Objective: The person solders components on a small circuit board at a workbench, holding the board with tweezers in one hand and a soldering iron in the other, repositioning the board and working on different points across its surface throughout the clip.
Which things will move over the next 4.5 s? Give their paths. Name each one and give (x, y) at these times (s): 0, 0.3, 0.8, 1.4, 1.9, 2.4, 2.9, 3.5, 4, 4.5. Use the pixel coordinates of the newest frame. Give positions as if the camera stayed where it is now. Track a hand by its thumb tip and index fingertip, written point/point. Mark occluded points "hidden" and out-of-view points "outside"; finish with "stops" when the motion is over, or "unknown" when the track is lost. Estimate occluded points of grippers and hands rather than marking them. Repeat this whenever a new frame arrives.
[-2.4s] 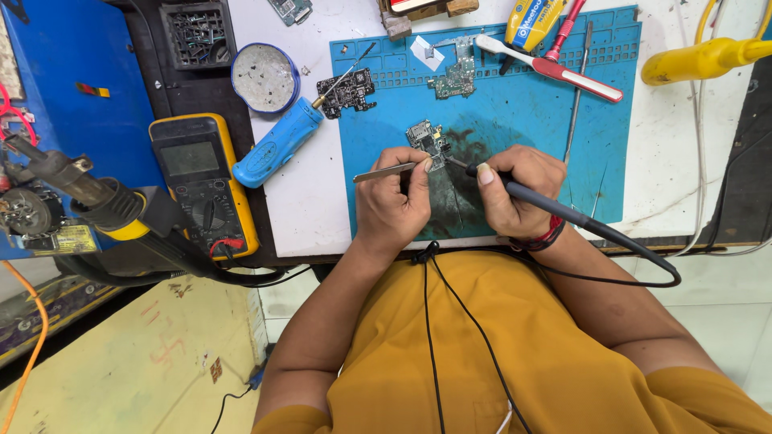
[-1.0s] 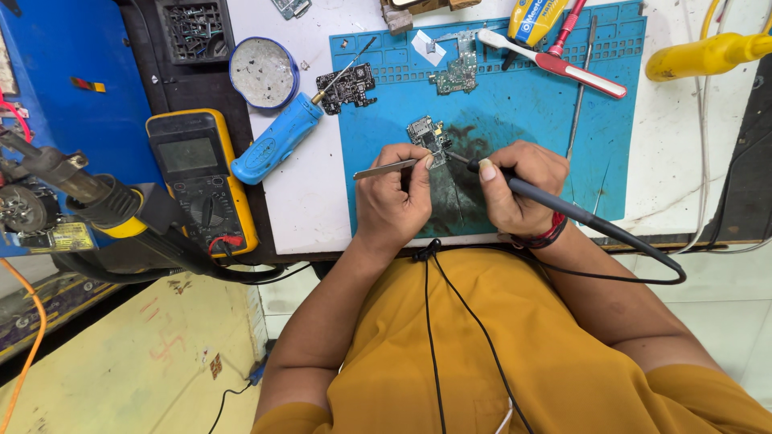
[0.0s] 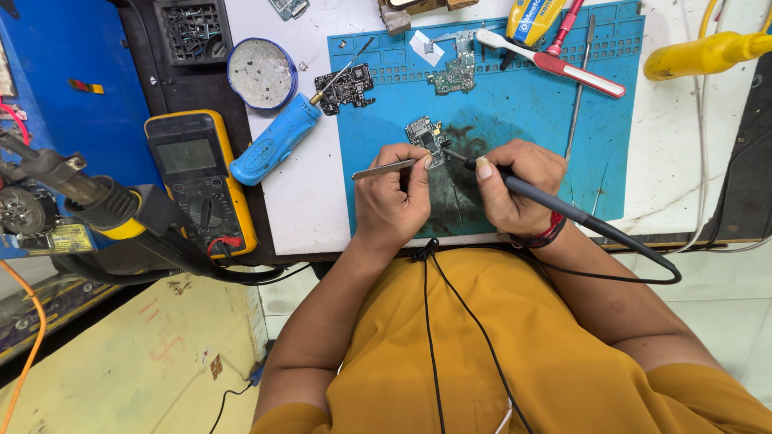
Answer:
metal tweezers: (390, 166) (391, 166) (390, 167) (390, 167) (390, 168) (389, 167) (390, 168) (391, 167) (380, 164) (337, 163)
grey corded soldering iron: (530, 192) (531, 193) (529, 193) (531, 193) (530, 194) (530, 194) (531, 193) (532, 194) (511, 184) (461, 172)
left hand: (426, 157)/(422, 158) (425, 157)/(423, 159) (426, 157)/(422, 158) (426, 157)/(422, 158) (426, 159)/(422, 158) (426, 157)/(422, 158) (425, 157)/(422, 157) (426, 158)/(422, 157) (420, 153)/(414, 150) (375, 144)/(368, 136)
right hand: (482, 158)/(489, 167) (481, 160)/(488, 168) (481, 159)/(489, 168) (481, 161)/(489, 169) (481, 160)/(489, 168) (482, 160)/(489, 169) (482, 161)/(490, 169) (483, 162)/(491, 170) (472, 154)/(474, 137) (439, 171)/(435, 132)

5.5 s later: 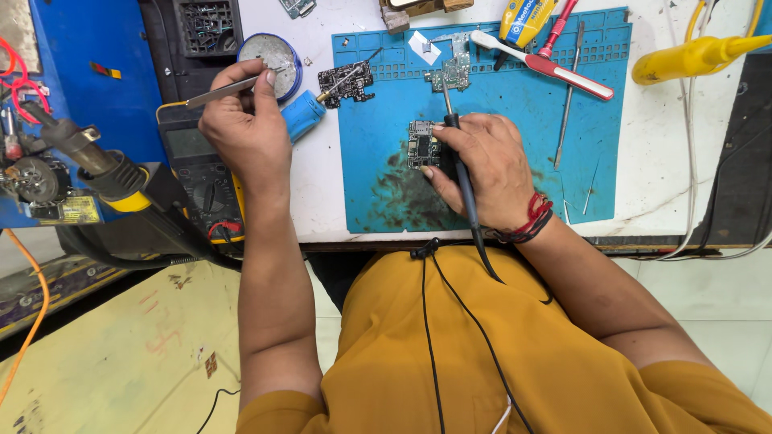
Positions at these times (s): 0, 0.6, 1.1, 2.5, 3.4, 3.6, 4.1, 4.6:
metal tweezers: (229, 88) (212, 96) (347, 156) (381, 166) (379, 165) (380, 165) (354, 166) (350, 166)
grey corded soldering iron: (462, 170) (471, 171) (523, 179) (521, 198) (522, 197) (522, 197) (458, 184) (467, 171)
left hand: (267, 72)/(261, 65) (250, 68)/(246, 64) (389, 144)/(383, 138) (419, 160)/(414, 158) (417, 158)/(412, 157) (417, 158)/(412, 156) (399, 155)/(390, 150) (393, 156)/(382, 149)
right hand: (430, 169)/(438, 128) (439, 164)/(455, 126) (475, 156)/(483, 142) (466, 176)/(473, 176) (469, 173)/(476, 176) (468, 175)/(476, 177) (446, 175)/(432, 141) (439, 173)/(443, 130)

